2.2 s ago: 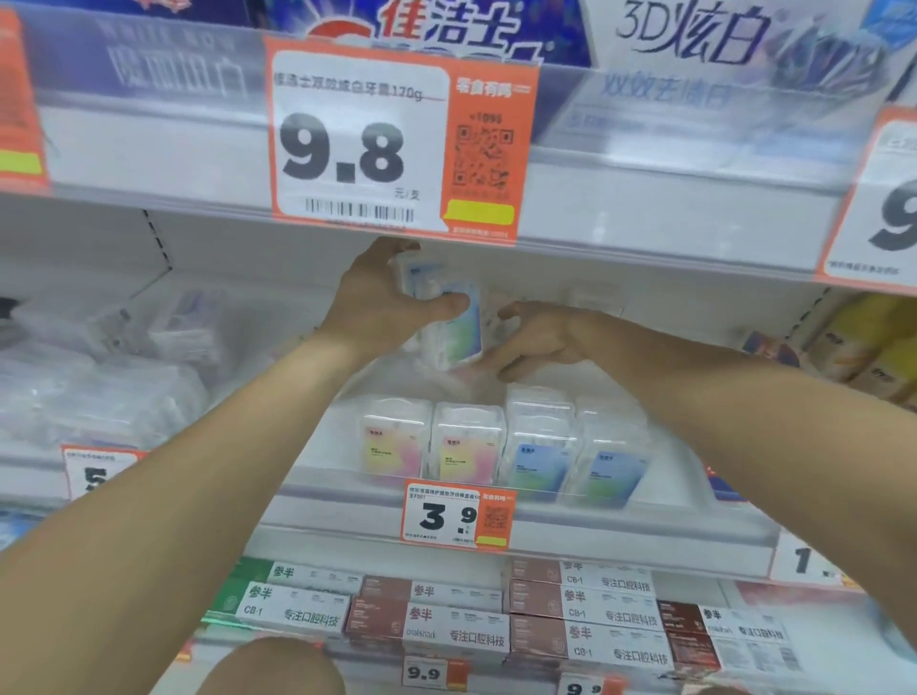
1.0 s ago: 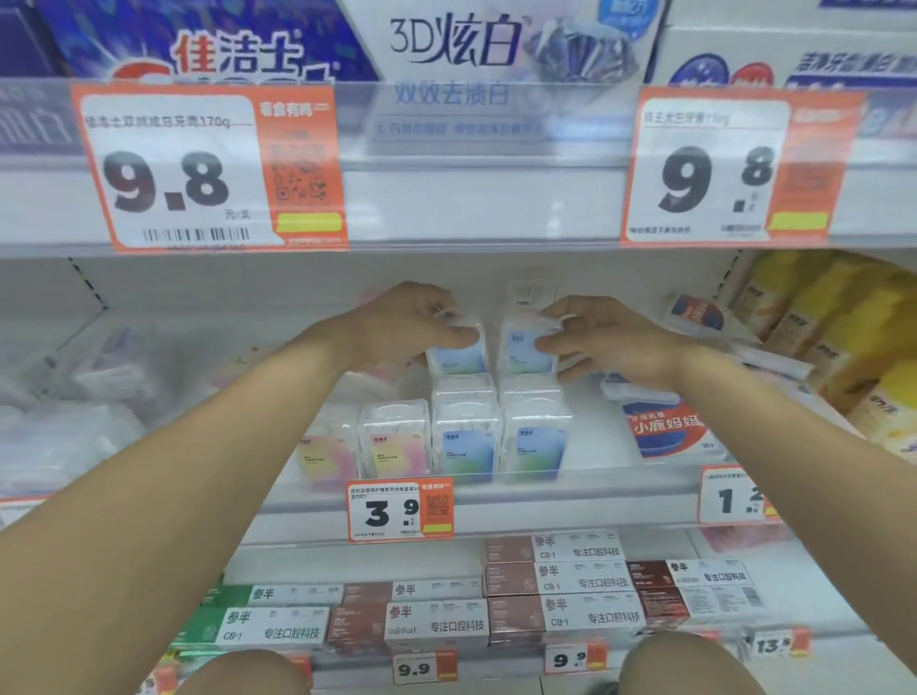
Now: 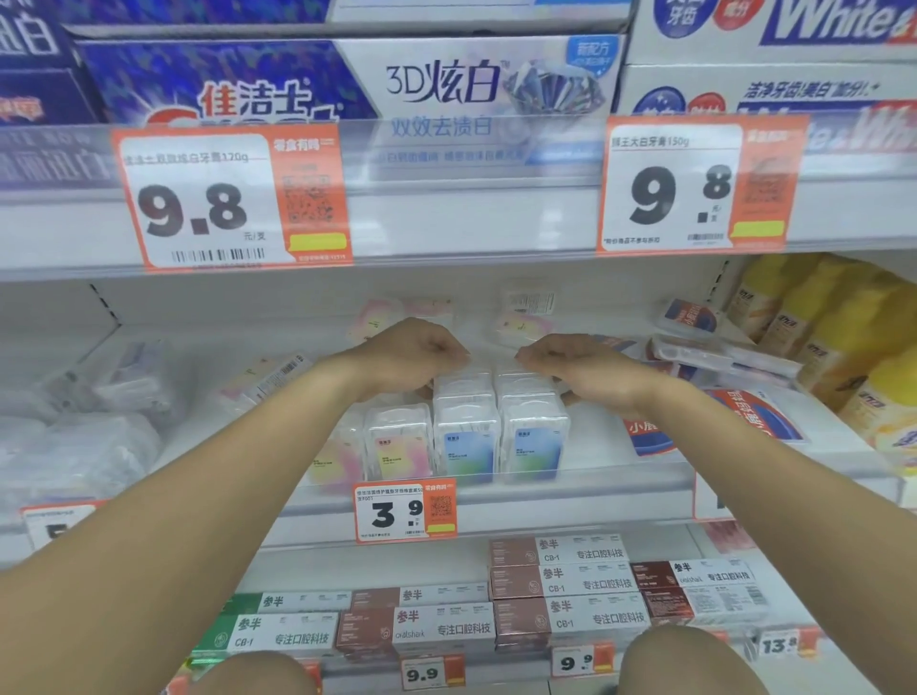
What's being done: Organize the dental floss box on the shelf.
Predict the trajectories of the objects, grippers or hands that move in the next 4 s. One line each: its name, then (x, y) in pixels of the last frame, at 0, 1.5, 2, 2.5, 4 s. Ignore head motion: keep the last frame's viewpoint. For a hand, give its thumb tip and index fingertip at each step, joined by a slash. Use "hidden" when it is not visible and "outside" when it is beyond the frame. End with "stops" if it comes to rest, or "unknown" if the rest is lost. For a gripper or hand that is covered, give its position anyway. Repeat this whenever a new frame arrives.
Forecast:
pink-yellow label floss box: hidden (400, 376) (312, 328) (269, 347) (331, 407)
pink-yellow label floss box: (519, 328) (439, 306) (385, 298) (358, 317) (397, 394)
left hand: (466, 353)/(470, 361) (395, 412)/(401, 349) (314, 373)/(312, 303) (292, 338)/(263, 330) (341, 394)/(354, 398)
right hand: (520, 352)/(514, 363) (435, 336)/(448, 294) (376, 287)/(378, 273) (348, 322)/(349, 313) (377, 400)/(376, 384)

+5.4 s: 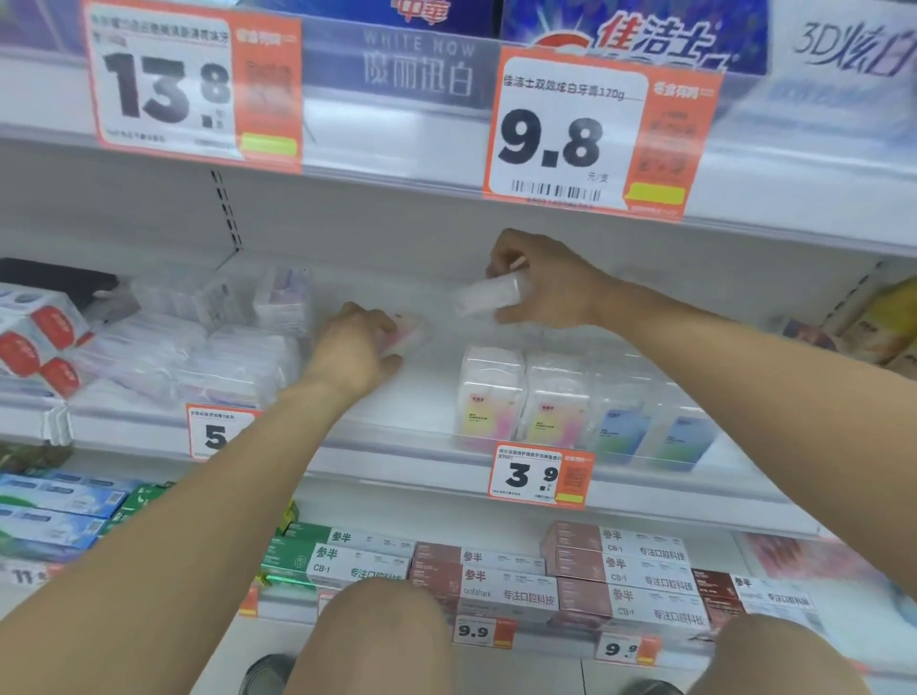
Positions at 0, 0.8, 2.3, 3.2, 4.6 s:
pink-yellow label floss box: (397, 335) (517, 285) (538, 299) (557, 342) (552, 343)
blue-green label floss box: (490, 294) (590, 269) (636, 306) (610, 341) (607, 333)
left hand: (400, 360)/(395, 330) (534, 286)/(499, 274) (551, 291)/(517, 263) (558, 340)/(562, 352) (490, 289)/(468, 280)
right hand: (499, 320)/(504, 277) (566, 324)/(614, 298) (642, 302)/(641, 270) (603, 328)/(598, 330) (538, 331)/(549, 321)

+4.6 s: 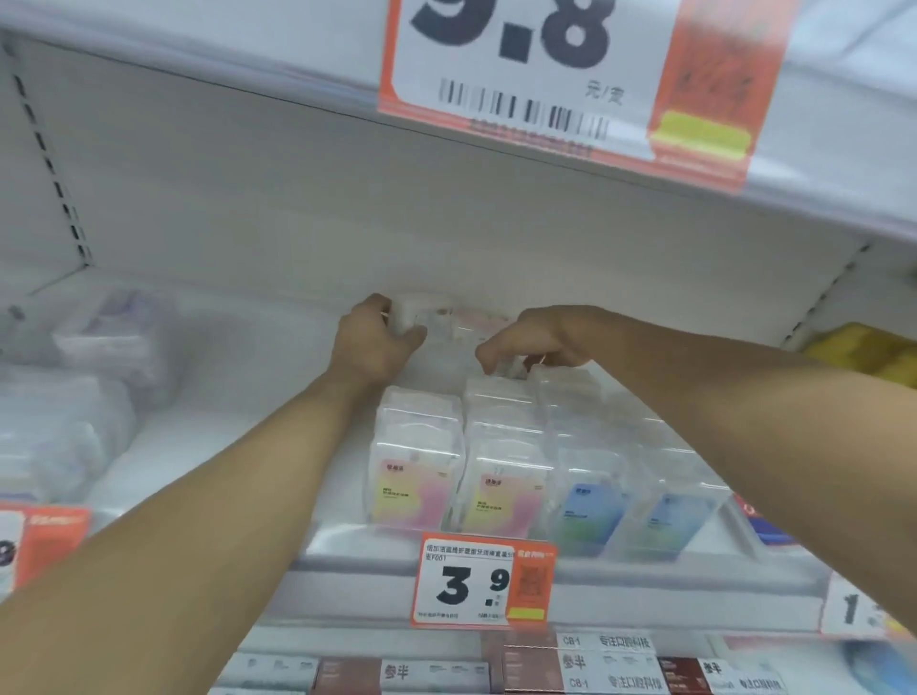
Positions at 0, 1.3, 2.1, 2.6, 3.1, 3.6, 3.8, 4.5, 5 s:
pink-yellow label floss box: (417, 315) (401, 274) (474, 338) (431, 373) (426, 393) (422, 393) (429, 387) stops
blue-green label floss box: (513, 358) (575, 297) (648, 365) (634, 395) stops
pink-yellow label floss box: hidden hidden (617, 341) (617, 341) (617, 341) (617, 341) (617, 341) (591, 334) (600, 298)
left hand: (421, 325)/(395, 314) (394, 217)/(437, 237) (466, 305)/(480, 272) (437, 389)/(471, 354) (482, 384)/(492, 382) (489, 385)/(470, 388) (513, 366)/(476, 377) (491, 337)/(498, 291) (489, 340)/(468, 315)
right hand: (480, 377)/(492, 365) (591, 282)/(577, 299) (666, 357)/(659, 337) (640, 388)/(617, 386) (623, 380)/(605, 382) (623, 378)/(603, 381) (644, 357)/(623, 366) (599, 340)/(609, 320) (593, 289)/(594, 279)

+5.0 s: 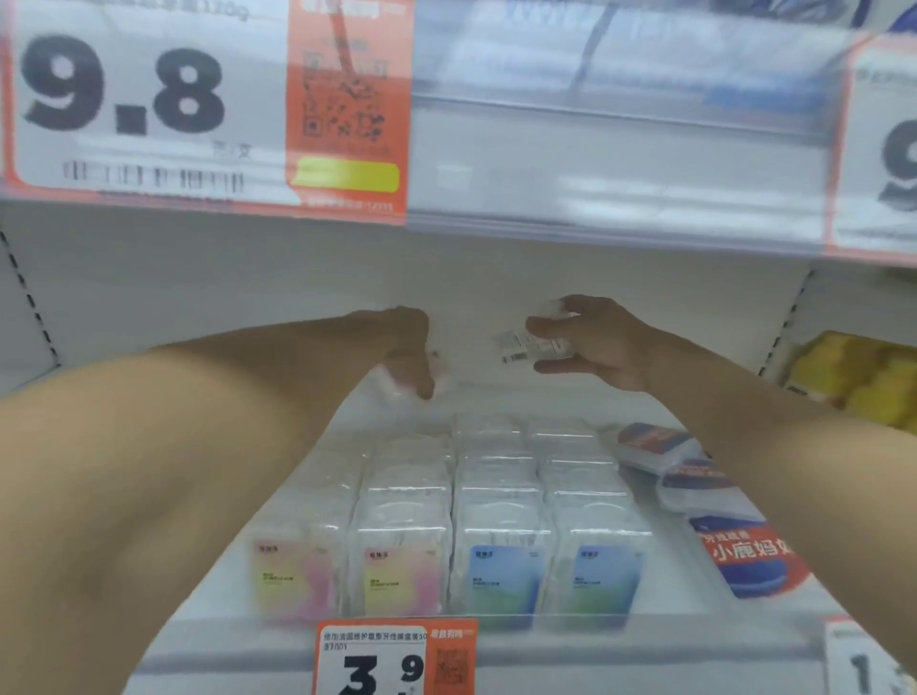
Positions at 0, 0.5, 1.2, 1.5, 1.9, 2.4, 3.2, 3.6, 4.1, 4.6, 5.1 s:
pink-yellow label floss box: (415, 373) (299, 296) (257, 328) (279, 338) (312, 371) (331, 402) (338, 430) (337, 428) (340, 430) hidden hidden
pink-yellow label floss box: (534, 338) (484, 333) (396, 357) (419, 346) (420, 387) (413, 414) (409, 436) (406, 434) (406, 434) hidden hidden
left hand: (432, 394)/(407, 371) (364, 293)/(343, 299) (293, 318)/(281, 299) (311, 332)/(301, 305) (335, 375)/(321, 336) (353, 409)/(357, 386) (352, 405)/(360, 433) (345, 402)/(366, 422) (361, 405)/(368, 425) (65, 395)/(93, 400) outside
right hand: (524, 330)/(533, 319) (480, 299)/(481, 302) (409, 417)/(421, 305) (440, 366)/(452, 295) (435, 393)/(432, 328) (421, 412)/(406, 377) (415, 402)/(406, 416) (419, 397)/(387, 411) (401, 393)/(408, 407) (156, 454)/(133, 420) outside

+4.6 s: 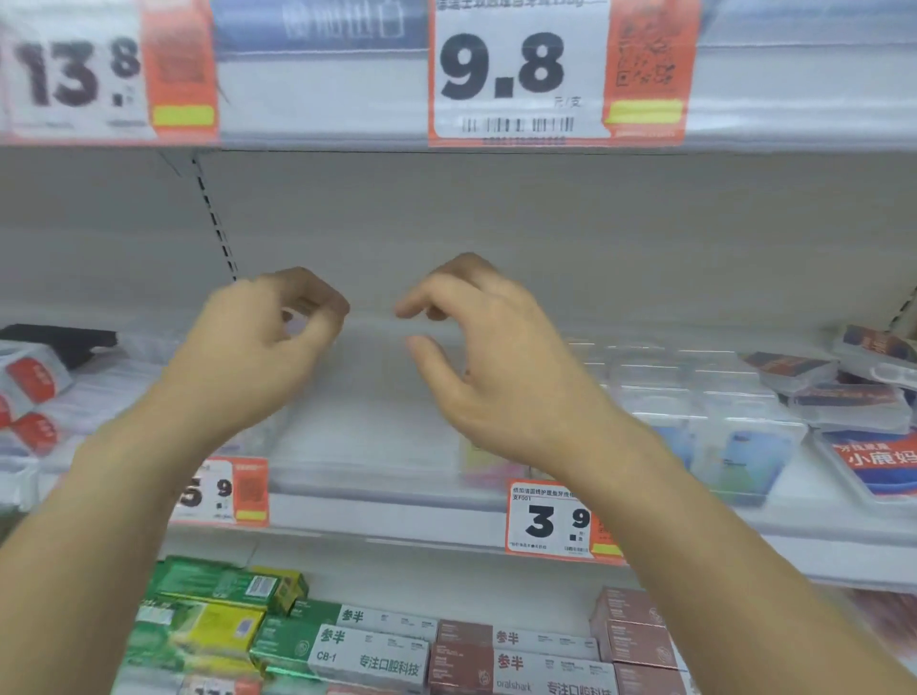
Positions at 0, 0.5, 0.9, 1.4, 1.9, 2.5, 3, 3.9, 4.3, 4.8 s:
clear purple-label floss pack: (219, 409) (213, 411) (231, 397) (245, 385) (245, 396) (256, 417) (229, 417) stops
clear purple-label floss pack: (272, 335) (272, 335) (272, 335) (272, 335) (272, 335) (272, 335) (264, 337) (159, 318) (259, 304) (258, 373)
left hand: (340, 303)/(350, 309) (198, 450)/(187, 383) (143, 434)/(133, 392) (150, 465)/(132, 390) (152, 452)/(148, 395) (158, 453)/(167, 405) (188, 443)/(201, 398) (130, 323)/(155, 303) (73, 271)/(101, 259) (196, 301)/(177, 293)
right hand: (422, 339)/(402, 316) (196, 448)/(231, 358) (223, 395)/(269, 365) (219, 369)/(277, 297) (205, 458)/(253, 328) (225, 450)/(238, 383) (225, 332)/(249, 307) (146, 334)/(145, 265) (248, 317)/(279, 261) (263, 328)/(280, 312)

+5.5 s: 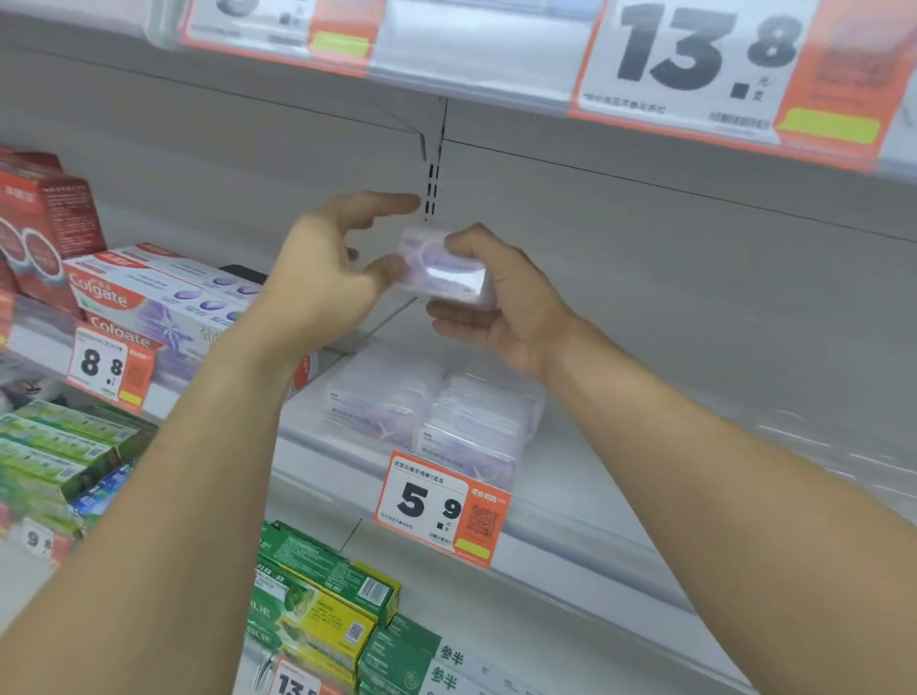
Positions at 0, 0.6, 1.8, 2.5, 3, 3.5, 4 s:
clear purple-label floss pack: (471, 433) (471, 433) (471, 433) (459, 432) (472, 431) (471, 437) (519, 470)
clear purple-label floss pack: (444, 267) (426, 251) (422, 349) (425, 352) (428, 351) hidden hidden
left hand: (403, 250)/(415, 193) (409, 262)/(389, 258) (422, 347)/(400, 320) (417, 348)/(414, 324) (409, 349)/(413, 329) (460, 386)/(455, 368) (722, 519)/(714, 494)
right hand: (437, 246)/(445, 252) (435, 257)/(456, 221) (463, 333)/(493, 311) (468, 402)/(505, 359) (468, 380)/(504, 347) (477, 412)/(505, 371) (835, 652)/(804, 604)

